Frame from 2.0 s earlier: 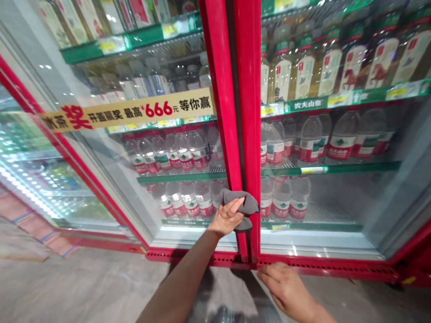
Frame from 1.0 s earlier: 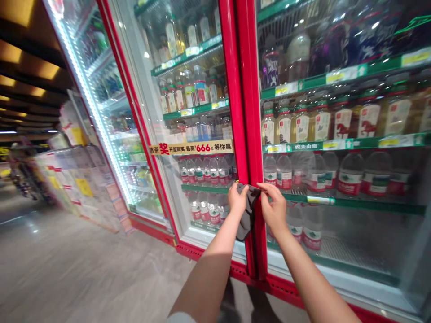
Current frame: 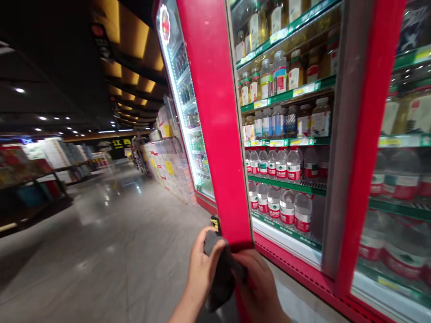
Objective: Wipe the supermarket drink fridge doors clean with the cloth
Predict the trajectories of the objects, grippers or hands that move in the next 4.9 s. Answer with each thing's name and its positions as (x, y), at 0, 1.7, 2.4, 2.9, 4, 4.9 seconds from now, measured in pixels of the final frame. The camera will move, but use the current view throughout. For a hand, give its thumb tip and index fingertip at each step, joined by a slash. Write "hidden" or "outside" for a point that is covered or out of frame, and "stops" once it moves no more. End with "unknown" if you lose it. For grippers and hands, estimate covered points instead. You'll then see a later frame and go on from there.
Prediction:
yellow and grey cleaning cloth: (220, 267) (104, 111) (168, 279) hidden (168, 242) (187, 274)
red-framed glass fridge door with yellow 666 banner: (212, 135) (192, 132) (189, 151) (182, 150) (175, 174) (180, 184)
left hand: (224, 237)/(219, 236) (180, 238)/(172, 222) (116, 212)/(148, 222) (118, 212)/(134, 208) (158, 223)/(156, 209) (165, 256)/(173, 236)
right hand: (239, 272)/(230, 261) (107, 128)/(103, 115) (170, 290)/(159, 286) unknown

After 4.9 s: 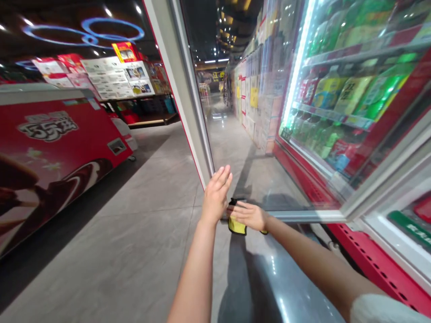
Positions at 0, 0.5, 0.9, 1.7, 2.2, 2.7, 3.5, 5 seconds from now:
yellow and grey cleaning cloth: (238, 220) (239, 221) (240, 225) (304, 218) (305, 207) (328, 201) (333, 201) (296, 194)
red-framed glass fridge door with yellow 666 banner: (269, 90) (266, 118) (267, 109) (254, 104) (264, 105) (263, 94) (269, 106) (255, 85)
left hand: (218, 191)/(234, 172) (223, 193)/(240, 176) (223, 194)/(240, 176) (246, 216)/(261, 207) (266, 215)/(278, 202) (260, 213)/(275, 202) (263, 210)/(273, 200) (259, 213)/(275, 201)
right hand: (239, 219)/(232, 219) (235, 220)/(231, 221) (237, 223)/(233, 225) (313, 214)/(307, 215) (312, 198)/(318, 195) (332, 185)/(342, 177) (325, 192)/(340, 184) (295, 209)/(294, 184)

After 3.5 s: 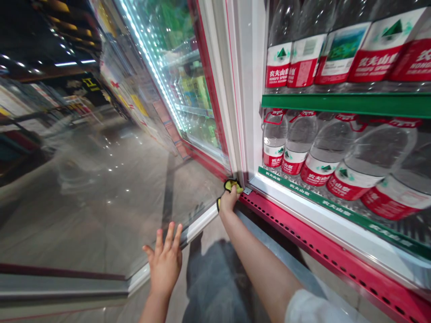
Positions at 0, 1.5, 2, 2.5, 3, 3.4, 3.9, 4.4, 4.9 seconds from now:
yellow and grey cleaning cloth: (230, 189) (198, 206) (190, 205) (163, 223) (135, 239) (125, 265) (139, 273) (114, 269) (22, 261)
red-framed glass fridge door with yellow 666 banner: (114, 135) (66, 118) (59, 111) (95, 109) (108, 112) (109, 116) (109, 124) (108, 116) (74, 99)
left hand: (175, 246)/(182, 226) (172, 253)/(183, 226) (175, 253)/(184, 227) (146, 286)/(153, 256) (135, 295)/(136, 261) (120, 316)/(117, 282) (120, 318)/(118, 281) (120, 316)/(119, 282) (108, 306)/(97, 277)
right hand: (223, 186)/(229, 173) (205, 219)/(190, 199) (197, 216)/(175, 202) (173, 230)/(151, 224) (145, 243)/(124, 245) (128, 276)/(125, 277) (141, 279)/(131, 281) (114, 273)/(105, 275) (4, 265)/outside

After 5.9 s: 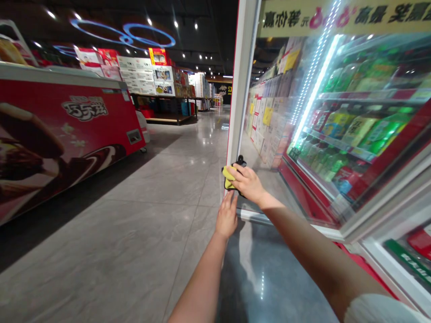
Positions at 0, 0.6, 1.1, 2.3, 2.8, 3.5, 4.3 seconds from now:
yellow and grey cleaning cloth: (232, 177) (241, 197) (260, 199) (326, 214) (334, 212) (377, 197) (355, 222)
red-framed glass fridge door with yellow 666 banner: (317, 103) (314, 112) (306, 114) (284, 125) (289, 125) (283, 131) (283, 138)
left hand: (231, 214)/(238, 196) (228, 212)/(237, 196) (234, 211)/(240, 195) (269, 211)/(284, 200) (275, 214)/(291, 198) (288, 215)/(306, 208) (286, 215)/(307, 209)
right hand: (230, 182)/(228, 181) (241, 206)/(234, 201) (260, 202)/(253, 195) (325, 222)/(333, 200) (330, 217)/(354, 202) (359, 207)/(384, 188) (345, 229)/(353, 211)

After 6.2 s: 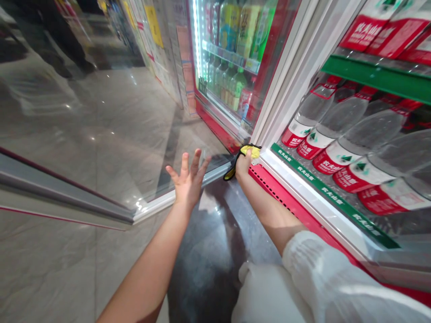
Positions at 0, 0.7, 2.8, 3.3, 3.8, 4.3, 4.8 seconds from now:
yellow and grey cleaning cloth: (246, 156) (245, 155) (205, 143) (190, 144) (137, 149) (73, 141) (55, 131)
red-framed glass fridge door with yellow 666 banner: (145, 81) (141, 78) (112, 29) (120, 19) outside outside outside
left hand: (195, 175)/(210, 158) (194, 174)/(208, 158) (170, 181)/(170, 161) (156, 177)/(160, 154) (103, 200)/(93, 171) (100, 203)/(87, 173) (108, 195)/(73, 165)
right hand: (237, 157)/(244, 143) (241, 152)/(252, 138) (200, 153)/(196, 130) (189, 156)/(174, 142) (145, 163)/(132, 158) (90, 159)/(81, 156) (69, 144)/(61, 140)

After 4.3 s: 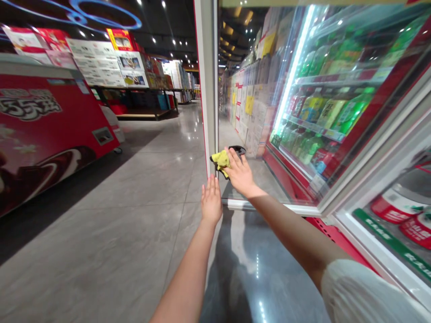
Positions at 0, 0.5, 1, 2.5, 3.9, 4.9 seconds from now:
yellow and grey cleaning cloth: (224, 161) (224, 156) (226, 161) (317, 171) (333, 169) (299, 149)
red-framed glass fridge door with yellow 666 banner: (286, 90) (291, 82) (289, 85) (279, 87) (271, 90) (294, 54)
left hand: (215, 198)/(218, 178) (221, 195)/(219, 172) (222, 194)/(219, 173) (254, 185)/(261, 164) (263, 183)/(280, 167) (249, 177)/(252, 157)
right hand: (226, 172)/(222, 169) (227, 162)/(223, 160) (234, 168)/(229, 166) (306, 172)/(323, 151) (328, 168)/(344, 148) (295, 153)/(287, 134)

